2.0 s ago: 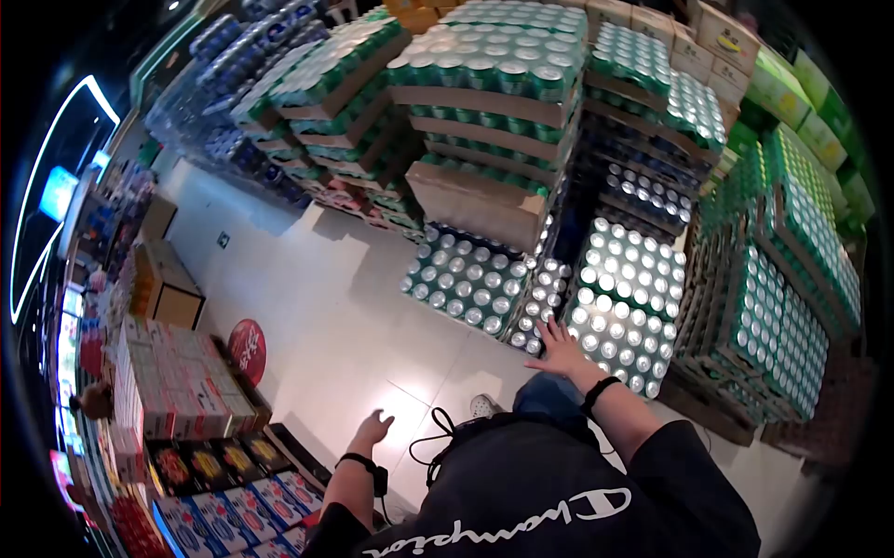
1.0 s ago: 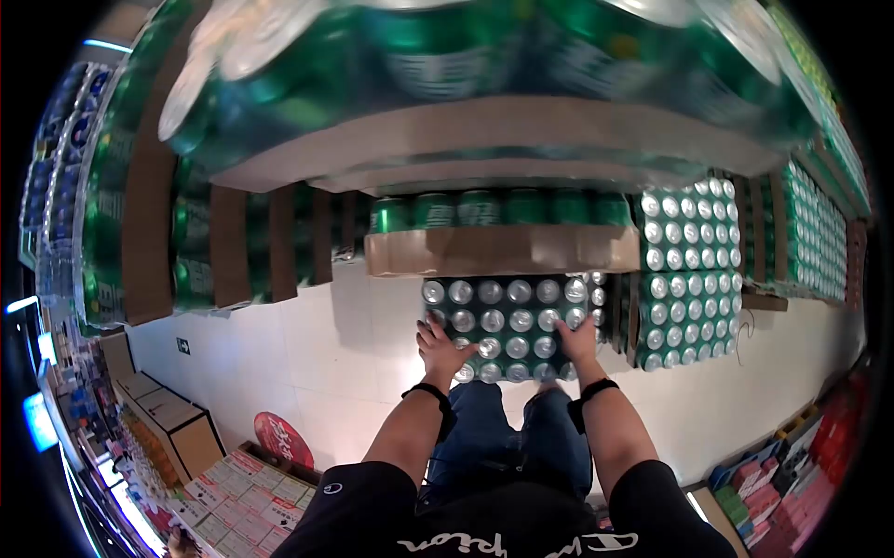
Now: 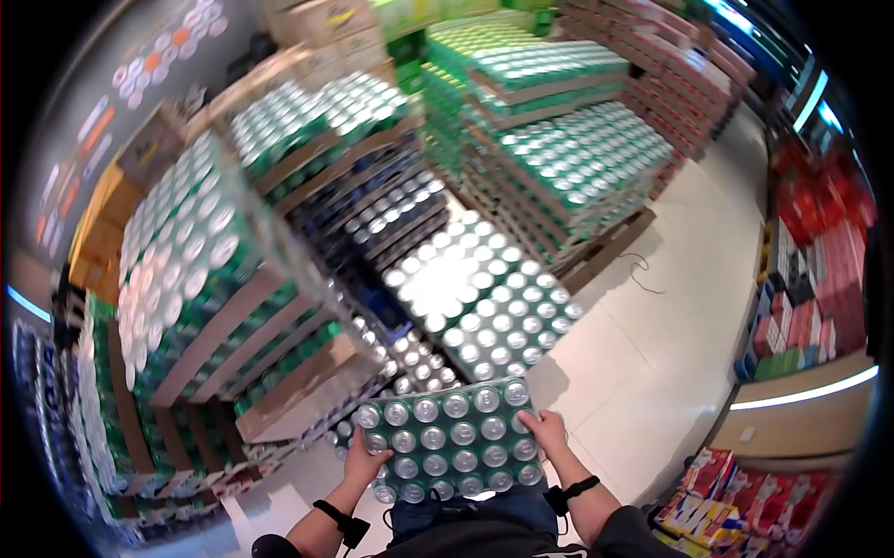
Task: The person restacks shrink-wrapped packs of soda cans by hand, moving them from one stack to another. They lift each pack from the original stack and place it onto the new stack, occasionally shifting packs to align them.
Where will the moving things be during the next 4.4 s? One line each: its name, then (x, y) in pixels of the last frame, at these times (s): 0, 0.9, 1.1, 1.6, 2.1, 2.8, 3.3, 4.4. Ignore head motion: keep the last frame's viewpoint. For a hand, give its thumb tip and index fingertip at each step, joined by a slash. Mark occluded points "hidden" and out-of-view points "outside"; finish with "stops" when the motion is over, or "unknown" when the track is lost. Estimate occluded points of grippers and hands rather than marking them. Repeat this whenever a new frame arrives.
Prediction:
shrink-wrapped pack of green soda cans: (450, 442) (727, 315) (713, 258) (617, 170) (578, 144) (569, 150) stops
left hand: (391, 455)/(358, 424) (711, 270)/(703, 243) (695, 214)/(679, 196) (625, 194)/(596, 198) (621, 185)/(610, 188) (603, 187)/(583, 184) (602, 182)/(581, 177) (608, 444)/(601, 457)
right hand: (520, 416)/(535, 430) (777, 339)/(771, 353) (766, 274)/(765, 290) (619, 102)/(626, 113) (598, 100)/(593, 94) (634, 165)/(626, 156) (631, 170)/(632, 167) (655, 290)/(652, 288)

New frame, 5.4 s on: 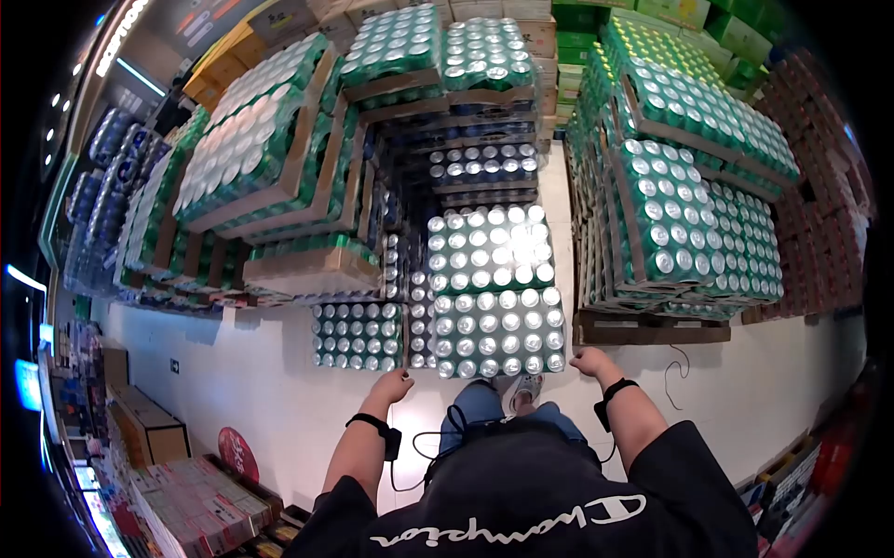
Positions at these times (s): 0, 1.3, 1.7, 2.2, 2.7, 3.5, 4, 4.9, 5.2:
shrink-wrapped pack of green soda cans: (499, 332) (502, 332) (563, 394) (699, 490) (759, 396) (747, 225) (740, 229) stops
left hand: (412, 382)/(404, 377) (435, 324)/(444, 329) (506, 350)/(498, 353) (715, 429)/(702, 428) (774, 325)/(763, 324) (749, 176)/(743, 174) (672, 338)/(659, 332) (567, 545)/(562, 546) outside
right hand: (571, 363)/(577, 362) (563, 309)/(561, 327) (635, 414)/(622, 421) (709, 541)/(693, 541) (770, 467)/(758, 467) (764, 281)/(758, 283) (761, 288)/(754, 292) (616, 488)/(607, 491) (553, 520)/(548, 511)

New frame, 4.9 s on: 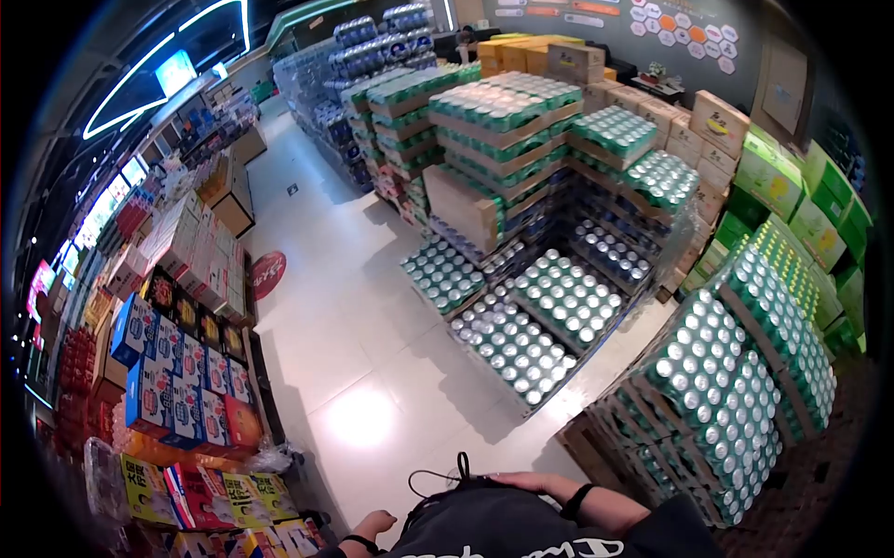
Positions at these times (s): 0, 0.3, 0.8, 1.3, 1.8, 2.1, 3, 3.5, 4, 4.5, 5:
shrink-wrapped pack of green soda cans: (444, 273) (444, 273) (444, 273) (444, 273) (444, 273) (443, 274) (419, 348) (401, 497) outside outside outside
left hand: (396, 519)/(390, 520) (343, 497)/(339, 500) (310, 383)/(307, 389) (355, 260)/(353, 259) (418, 241)/(417, 242) (424, 244)/(422, 251) (434, 296)/(435, 300) (470, 483)/(469, 479) outside outside (779, 510)/(773, 507)
right hand: (493, 475)/(482, 483) (433, 439)/(433, 445) (483, 336)/(495, 340) (467, 279)/(474, 285) (466, 279)/(469, 288) (466, 279)/(473, 292) (411, 397)/(402, 394) (324, 530)/(331, 520) outside outside outside

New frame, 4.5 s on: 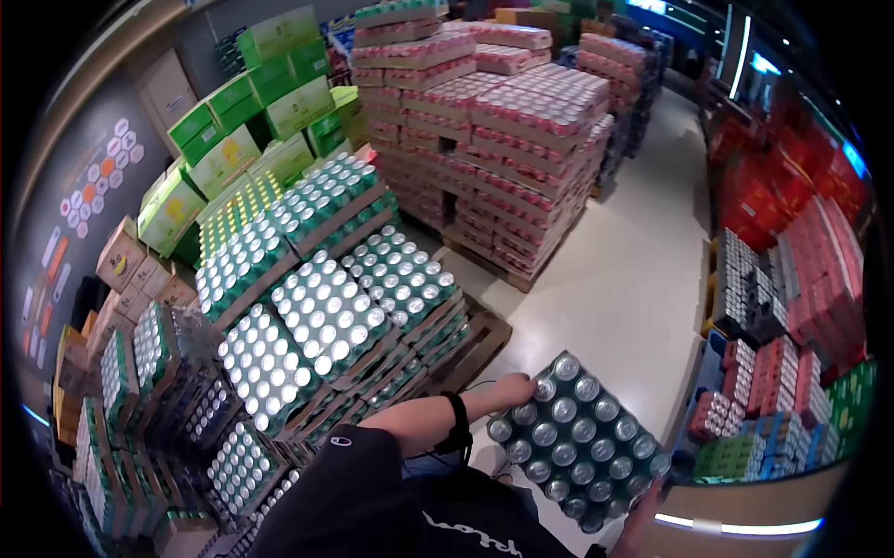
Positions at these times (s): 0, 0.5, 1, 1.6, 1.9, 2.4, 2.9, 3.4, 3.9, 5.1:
shrink-wrapped pack of green soda cans: (578, 441) (483, 289) (389, 253) stops
left hand: (534, 383)/(528, 389) (432, 233)/(430, 242) (368, 254)/(365, 251) (376, 342)/(371, 339) (466, 511)/(466, 524) outside/(559, 556) outside outside outside (219, 493)/(225, 496)
right hand: (657, 478)/(644, 481) (549, 289)/(538, 303) (429, 266)/(427, 274) (472, 297)/(476, 305) (544, 323)/(550, 322) (448, 378)/(451, 371) (378, 502)/(379, 492) (311, 540)/(314, 532) (282, 537)/(290, 533) (248, 440)/(260, 438)

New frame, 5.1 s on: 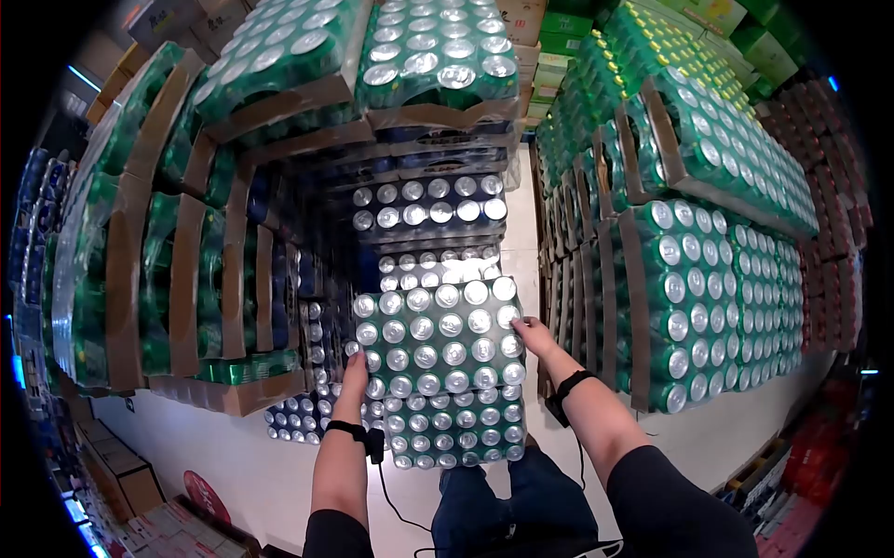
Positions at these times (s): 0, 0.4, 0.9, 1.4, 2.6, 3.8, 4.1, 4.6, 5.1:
shrink-wrapped pack of green soda cans: (439, 339) (440, 342) (574, 474) (757, 356) (724, 295) stops
shrink-wrapped pack of green soda cans: (455, 428) (455, 428) (455, 428) (455, 428) (455, 428) (452, 423) (453, 423) (510, 494) outside
left hand: (361, 351)/(360, 351) (361, 356)/(363, 358) (454, 408)/(457, 418) (786, 214)/(765, 207) (489, 418)/(474, 399) (385, 413)/(392, 420) (381, 415)/(389, 422) (459, 447)/(455, 449) (657, 548)/(650, 544)
right hand: (512, 321)/(520, 324) (514, 318)/(517, 330) (692, 491)/(674, 495) (773, 465)/(760, 472) (741, 426)/(728, 429) (519, 402)/(523, 407) (522, 402)/(520, 416) (578, 523)/(560, 534) outside

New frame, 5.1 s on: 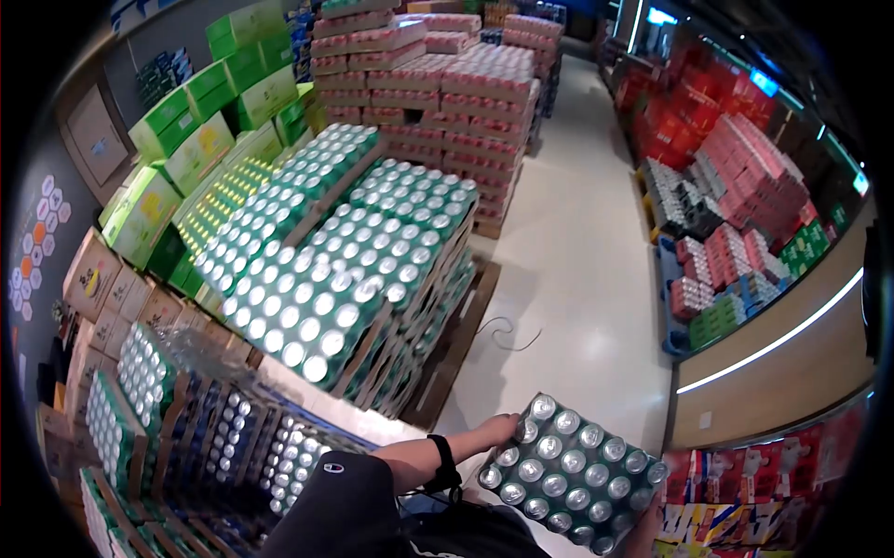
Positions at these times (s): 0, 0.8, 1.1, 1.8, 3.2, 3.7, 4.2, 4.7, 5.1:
shrink-wrapped pack of green soda cans: (573, 474) (449, 229) (382, 232) (371, 230) (360, 231) stops
left hand: (514, 421)/(514, 423) (372, 177)/(370, 181) (321, 175)/(317, 179) (409, 259)/(393, 237) (588, 494)/(590, 496) (602, 546)/(608, 545) outside outside outside
right hand: (661, 492)/(644, 497) (542, 232)/(528, 248) (442, 226)/(435, 238) (451, 220)/(434, 203) (508, 315)/(506, 311) (479, 424)/(472, 420) (417, 463)/(413, 457) (388, 462)/(393, 453) (322, 465)/(329, 458)

